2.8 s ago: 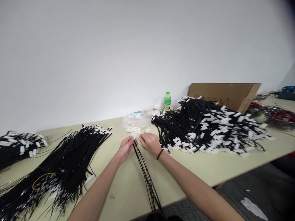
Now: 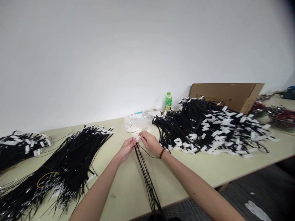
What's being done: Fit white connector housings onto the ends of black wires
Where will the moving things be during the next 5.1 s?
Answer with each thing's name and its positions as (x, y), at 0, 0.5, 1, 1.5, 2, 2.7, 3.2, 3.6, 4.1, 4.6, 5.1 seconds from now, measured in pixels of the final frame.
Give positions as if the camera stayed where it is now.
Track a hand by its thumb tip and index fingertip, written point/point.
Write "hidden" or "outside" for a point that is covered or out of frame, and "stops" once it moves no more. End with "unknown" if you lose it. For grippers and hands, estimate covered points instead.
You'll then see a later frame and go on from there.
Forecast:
bunch of black wires with white connector housing: (146, 174) (146, 174) (145, 173) (145, 173) (145, 173) (145, 171) (143, 168) (142, 167) (143, 167) (144, 170) (144, 171)

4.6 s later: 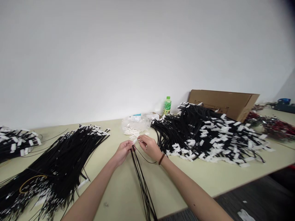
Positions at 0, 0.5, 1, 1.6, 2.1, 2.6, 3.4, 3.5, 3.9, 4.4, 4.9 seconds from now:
bunch of black wires with white connector housing: (140, 176) (141, 177) (140, 177) (140, 178) (141, 176) (146, 174) (146, 175) stops
right hand: (140, 141)/(138, 143) (140, 141)/(138, 142) (137, 144)/(134, 142) (134, 148)/(132, 149) (141, 138)/(138, 137) (158, 125)/(154, 127) (173, 122)/(173, 120) (167, 123)/(166, 120) (140, 141)/(141, 145) stops

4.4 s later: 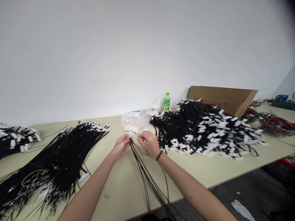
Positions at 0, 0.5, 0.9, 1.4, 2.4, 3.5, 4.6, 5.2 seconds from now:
bunch of black wires with white connector housing: (145, 170) (145, 171) (145, 171) (145, 172) (143, 172) (142, 172) stops

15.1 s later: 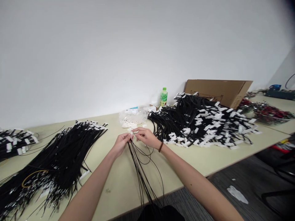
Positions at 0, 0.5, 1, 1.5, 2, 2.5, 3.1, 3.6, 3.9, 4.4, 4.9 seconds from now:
bunch of black wires with white connector housing: (140, 168) (140, 169) (140, 169) (140, 168) (139, 166) (140, 166) (144, 168) (146, 165) stops
left hand: (133, 134)/(133, 139) (133, 135)/(133, 139) (134, 135)/(135, 140) (131, 133)/(133, 136) (127, 130)/(129, 132) (129, 132)/(130, 133) (133, 134)/(134, 137) (129, 131)/(131, 133) stops
right hand: (137, 135)/(138, 142) (137, 135)/(137, 142) (137, 135)/(138, 141) (136, 134)/(135, 133) (139, 136)/(136, 134) (147, 126)/(142, 119) (149, 124)/(145, 117) (135, 137)/(131, 134) stops

